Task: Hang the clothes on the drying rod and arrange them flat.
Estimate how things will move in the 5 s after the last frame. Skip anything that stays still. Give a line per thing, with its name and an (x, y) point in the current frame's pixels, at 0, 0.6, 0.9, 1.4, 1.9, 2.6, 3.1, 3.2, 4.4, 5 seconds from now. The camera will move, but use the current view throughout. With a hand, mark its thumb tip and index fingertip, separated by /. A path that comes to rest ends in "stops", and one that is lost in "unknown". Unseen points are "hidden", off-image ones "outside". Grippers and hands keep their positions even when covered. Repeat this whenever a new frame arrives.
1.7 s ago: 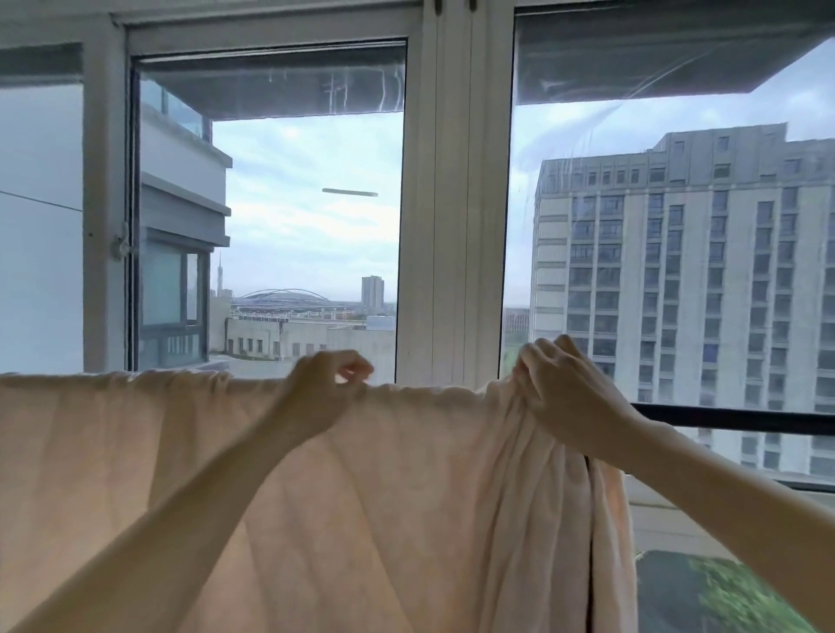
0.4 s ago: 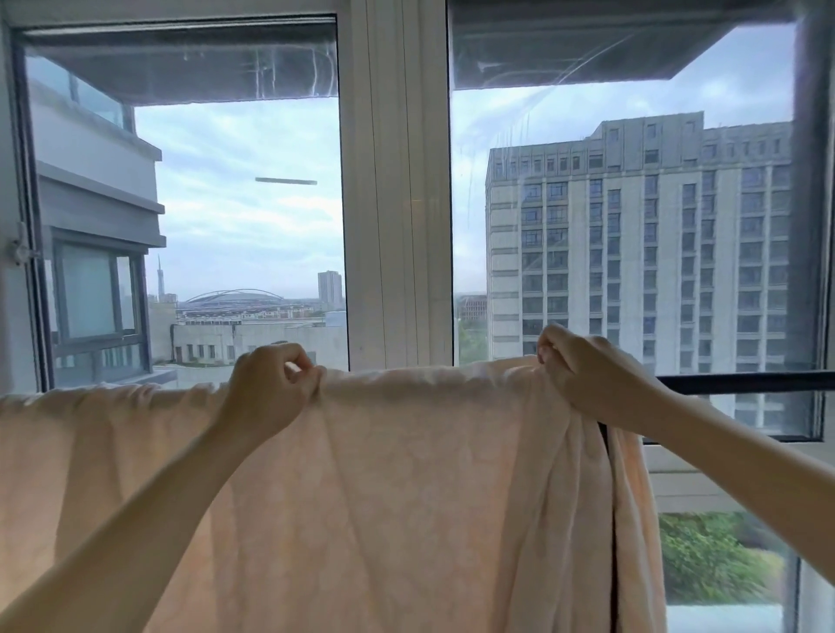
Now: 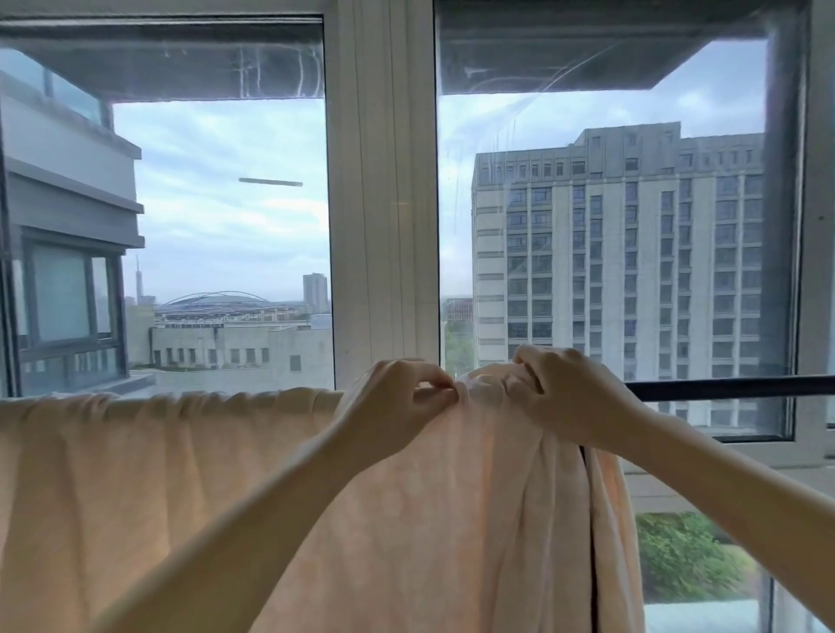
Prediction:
peach bed sheet with navy trim: (378, 522) (396, 505) (407, 504) (446, 481) (487, 491) (575, 512) (588, 512) (599, 512) (653, 540) (647, 548)
left hand: (460, 390)/(460, 387) (380, 371)/(378, 382) (469, 384)/(469, 384) (453, 368)/(446, 378) (445, 363)/(444, 376) (597, 360)/(589, 388) (574, 361)/(575, 390) (573, 360)/(574, 389) (687, 380)/(667, 383) (693, 379)/(672, 373)
right hand: (508, 372)/(519, 382) (585, 365)/(607, 394) (536, 385)/(542, 371) (614, 390)/(602, 376) (702, 360)/(707, 390) (699, 386)/(695, 383) (760, 360)/(766, 372) (819, 356)/(809, 367) (707, 371)/(713, 366) (763, 393)/(748, 378)

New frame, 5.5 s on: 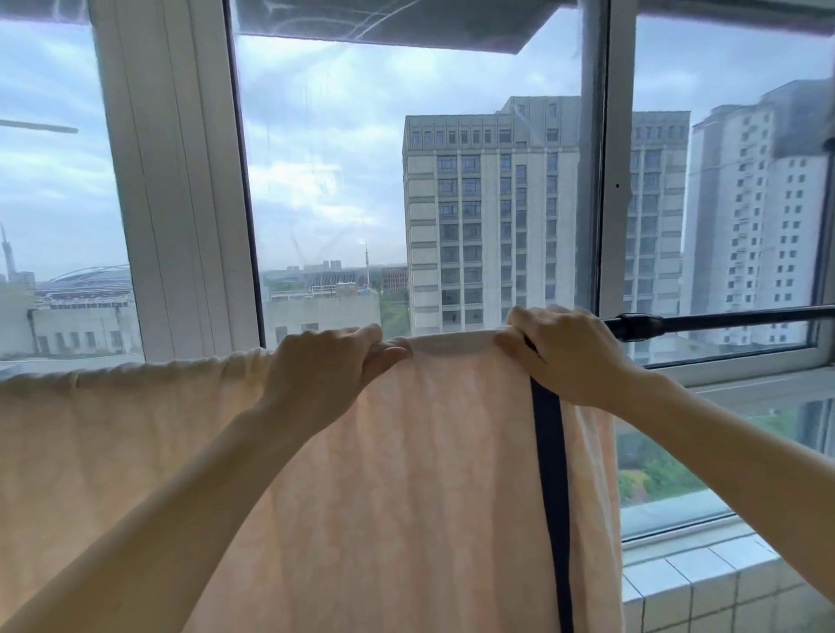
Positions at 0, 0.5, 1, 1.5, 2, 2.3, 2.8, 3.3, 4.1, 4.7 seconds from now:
peach bed sheet with navy trim: (339, 496) (381, 488) (475, 480) (486, 478) (484, 468) (499, 455) (502, 461) (514, 461) (480, 455) (522, 463)
left hand: (409, 346)/(363, 359) (410, 349)/(364, 361) (559, 346)/(536, 322) (527, 341)/(526, 337) (438, 326)/(447, 330) (514, 329)/(514, 335) (482, 313)/(476, 326) (574, 328)/(568, 329) (436, 315)/(436, 324) (584, 324)/(577, 321)
right hand: (496, 331)/(526, 342) (577, 330)/(586, 333) (587, 340)/(594, 331) (598, 327)/(571, 324) (662, 302)/(655, 317) (616, 314)/(607, 323) (610, 297)/(599, 301) (631, 308)/(641, 315) (608, 316)/(610, 314) (632, 321)/(635, 324)

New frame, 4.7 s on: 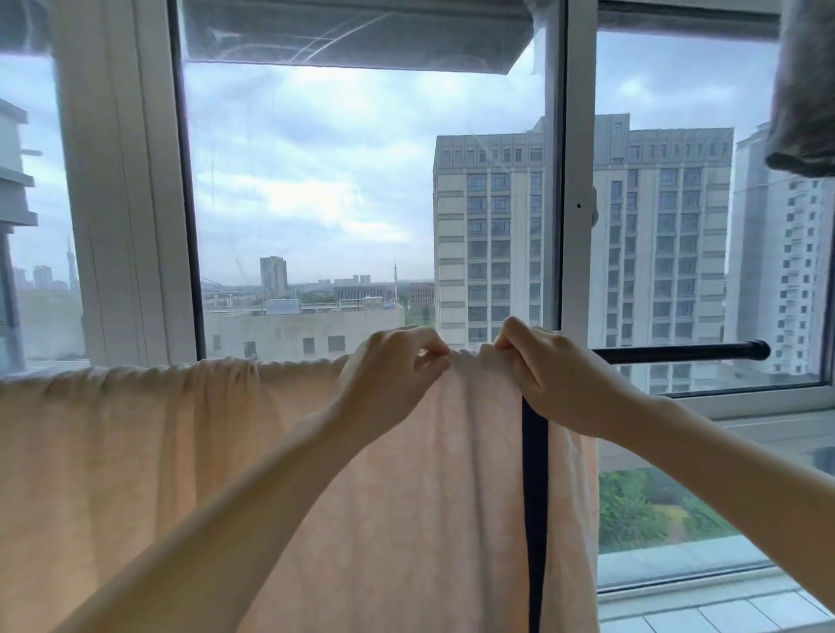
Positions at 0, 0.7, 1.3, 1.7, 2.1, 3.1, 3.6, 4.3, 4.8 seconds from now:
peach bed sheet with navy trim: (359, 509) (341, 500) (321, 487) (346, 524) (334, 520) (460, 477) (528, 478) (531, 420) (545, 400)
left hand: (452, 356)/(449, 352) (424, 340)/(414, 350) (312, 328)/(310, 340) (450, 355)/(445, 354) (420, 331)/(418, 348) (531, 329)/(526, 339) (567, 319)/(567, 331) (734, 349)/(710, 347) (692, 335)/(679, 355)
right hand: (509, 355)/(509, 359) (547, 336)/(552, 343) (559, 286)/(557, 293) (529, 336)/(535, 342) (544, 320)/(546, 328) (647, 293)/(653, 302) (720, 314)/(721, 325) (713, 349)/(719, 347) (729, 368)/(719, 345)

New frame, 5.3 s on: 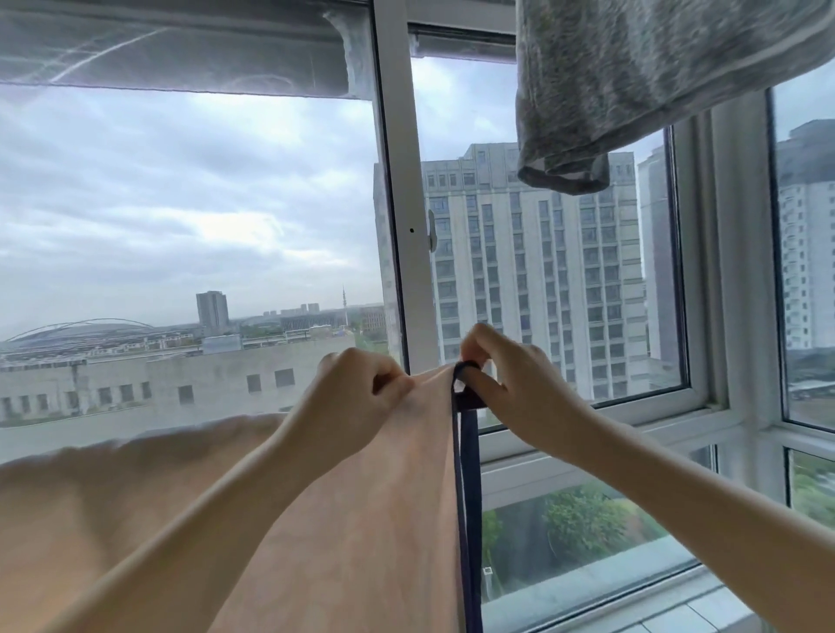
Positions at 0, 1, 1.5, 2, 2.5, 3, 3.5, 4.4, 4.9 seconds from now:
peach bed sheet with navy trim: (326, 529) (333, 512) (341, 512) (385, 580) (344, 629) outside outside outside outside
left hand: (410, 376)/(409, 398) (422, 379)/(411, 399) (420, 396)/(416, 399) (409, 438)/(425, 393) (525, 576)/(505, 579) outside outside outside outside
right hand: (454, 366)/(463, 367) (487, 377)/(488, 370) (500, 406)/(491, 382) (480, 452)/(486, 457) (511, 527)/(508, 536) (485, 582)/(486, 598) (491, 604)/(487, 611) outside (522, 617)/(498, 615)

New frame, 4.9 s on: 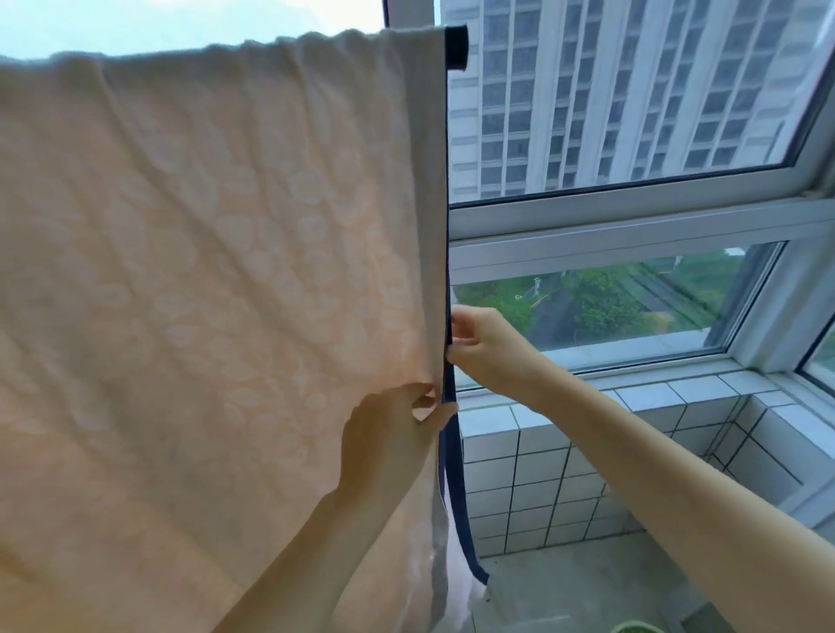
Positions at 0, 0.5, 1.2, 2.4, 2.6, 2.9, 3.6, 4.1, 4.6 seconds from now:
peach bed sheet with navy trim: (228, 333) (38, 243) (6, 258) outside (12, 269) outside outside outside outside
left hand: (457, 399)/(444, 389) (269, 83)/(275, 51) (1, 67)/(34, 59) outside outside outside outside outside outside
right hand: (453, 350)/(429, 346) (420, 71)/(445, 136) (128, 63)/(138, 60) (75, 39)/(141, 77) (192, 4)/(203, 53) outside/(110, 32) outside (15, 57)/outside outside/(1, 54)

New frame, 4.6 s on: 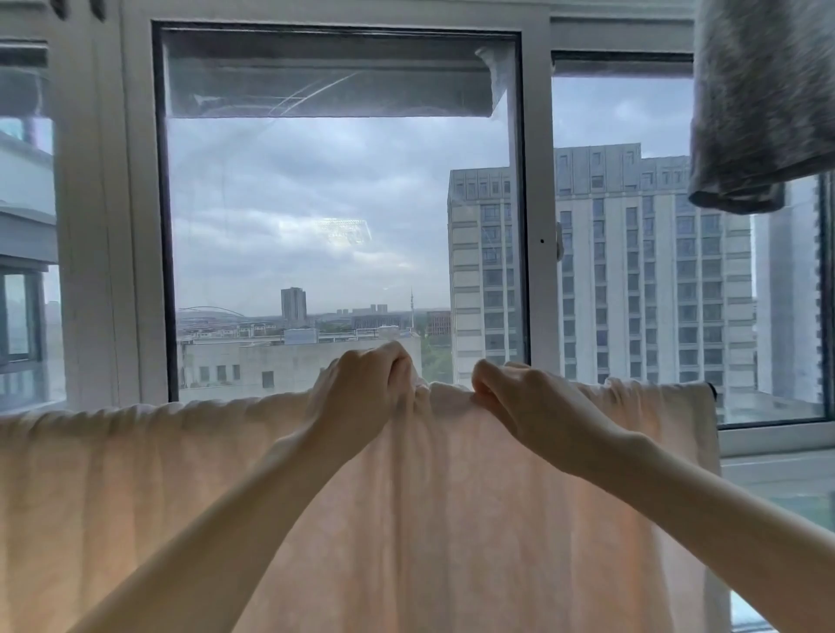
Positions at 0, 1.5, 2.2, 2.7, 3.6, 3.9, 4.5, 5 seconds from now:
peach bed sheet with navy trim: (385, 516) (117, 534) (97, 552) (108, 545) (149, 519) (54, 535) outside outside
left hand: (402, 355)/(408, 373) (51, 414)/(76, 412) (26, 393)/(37, 405) (74, 408)/(96, 412) (150, 395)/(153, 397) (18, 398)/(21, 403) outside outside
right hand: (473, 393)/(488, 396) (146, 406)/(172, 409) (272, 371)/(273, 389) (240, 402)/(256, 420) (207, 392)/(227, 408) (87, 416)/(120, 422) outside (17, 383)/(38, 397)

